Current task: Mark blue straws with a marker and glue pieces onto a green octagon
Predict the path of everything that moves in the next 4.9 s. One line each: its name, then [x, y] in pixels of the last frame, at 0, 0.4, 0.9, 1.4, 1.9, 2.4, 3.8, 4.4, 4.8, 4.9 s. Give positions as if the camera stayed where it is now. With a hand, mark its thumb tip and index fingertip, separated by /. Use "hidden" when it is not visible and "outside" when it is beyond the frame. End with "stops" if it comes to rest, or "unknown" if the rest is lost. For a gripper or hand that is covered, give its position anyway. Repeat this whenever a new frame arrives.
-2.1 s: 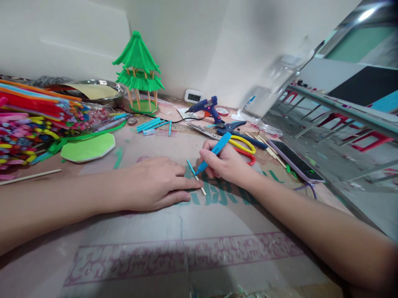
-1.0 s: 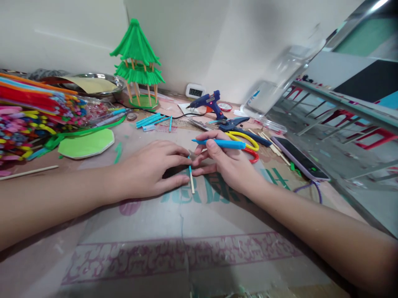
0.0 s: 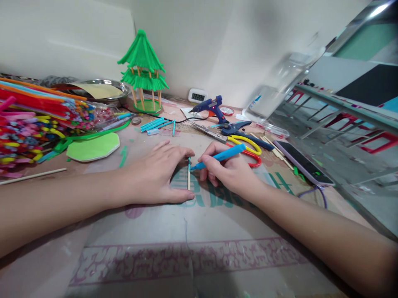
blue marker: [219, 157] [216, 163] [216, 160] [215, 168] [220, 156] [217, 162] [217, 156] [217, 159] stops
left hand: [192, 193]/[193, 160] [192, 193]/[192, 160] [192, 193]/[190, 168] [194, 197]/[191, 169] [185, 169]/[190, 170] [185, 169]/[189, 170] [185, 169]/[193, 170] [185, 169]/[191, 171] stops
right hand: [196, 156]/[204, 163] [194, 167]/[202, 171] [191, 166]/[201, 168] [191, 177]/[203, 178] [198, 157]/[205, 164] [197, 165]/[204, 171] [196, 159]/[203, 164] [196, 162]/[204, 168] [196, 162]/[204, 168] [195, 165]/[204, 170]

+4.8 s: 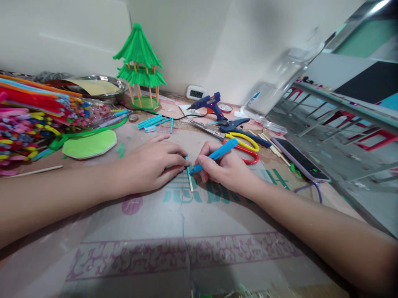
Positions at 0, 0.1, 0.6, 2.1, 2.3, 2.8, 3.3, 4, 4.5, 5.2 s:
blue marker: [215, 156] [215, 157] [215, 156] [215, 166] [215, 162] [215, 164] [215, 167] [215, 167] [220, 158] [217, 163]
right hand: [194, 159]/[201, 165] [193, 162]/[201, 167] [193, 160]/[202, 165] [193, 170]/[204, 176] [194, 167]/[203, 173] [193, 170]/[204, 175] [193, 172]/[203, 176] [191, 173]/[201, 178] [195, 161]/[208, 160] [191, 170]/[206, 170]

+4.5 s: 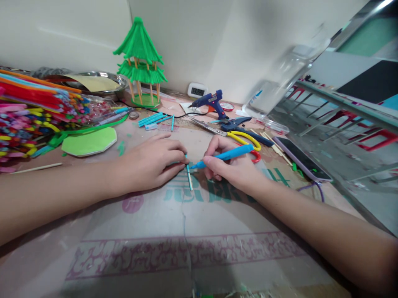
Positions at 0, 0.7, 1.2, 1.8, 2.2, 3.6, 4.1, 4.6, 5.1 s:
blue marker: [223, 156] [219, 162] [217, 158] [220, 162] [219, 168] [217, 156] stops
right hand: [196, 159]/[210, 158] [193, 168]/[208, 168] [192, 159]/[206, 162] [193, 169]/[207, 169] [193, 174]/[208, 173] [190, 159]/[206, 160] [190, 163]/[206, 164] [189, 157]/[205, 159] [189, 160]/[205, 161]

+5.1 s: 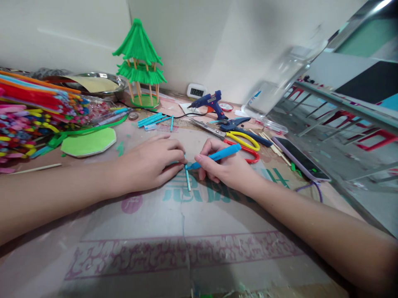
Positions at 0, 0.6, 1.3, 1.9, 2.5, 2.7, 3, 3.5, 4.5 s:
blue marker: [215, 156] [216, 158] [216, 163] [218, 165] [218, 159] [220, 166] [218, 165] [220, 164] [218, 171]
right hand: [188, 161]/[204, 161] [188, 162]/[204, 162] [188, 169]/[203, 170] [189, 180]/[204, 168] [192, 173]/[202, 162] [191, 176]/[207, 165] [192, 176]/[197, 169] [188, 171]/[206, 167] [185, 186]/[203, 177]

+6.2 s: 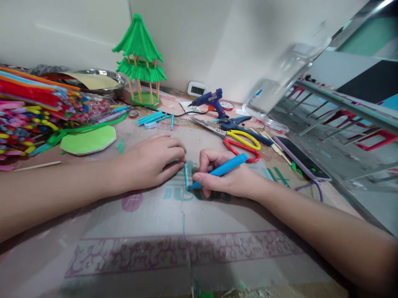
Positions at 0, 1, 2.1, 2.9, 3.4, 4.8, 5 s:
blue marker: [218, 171] [216, 159] [216, 165] [217, 168] [217, 168] [212, 156] [212, 156]
right hand: [186, 187]/[204, 178] [186, 163]/[204, 162] [186, 173]/[204, 171] [185, 178]/[203, 174] [186, 176]/[205, 173] [191, 157]/[201, 161] [191, 158]/[201, 160]

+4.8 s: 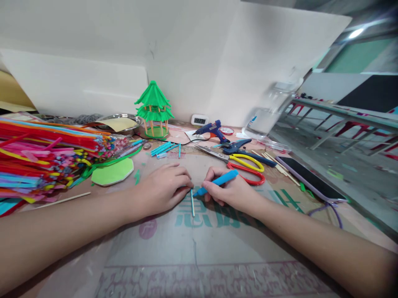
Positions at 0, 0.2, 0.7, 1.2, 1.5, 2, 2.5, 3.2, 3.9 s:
blue marker: [216, 182] [216, 182] [216, 181] [217, 187] [217, 181] [217, 187] [218, 193] [218, 191] [218, 188]
right hand: [198, 184]/[208, 187] [198, 185]/[207, 186] [198, 183]/[206, 185] [198, 191]/[207, 192] [198, 182]/[207, 184] [197, 191]/[206, 192] [197, 200]/[208, 198] [196, 197]/[207, 197] [196, 194]/[208, 194]

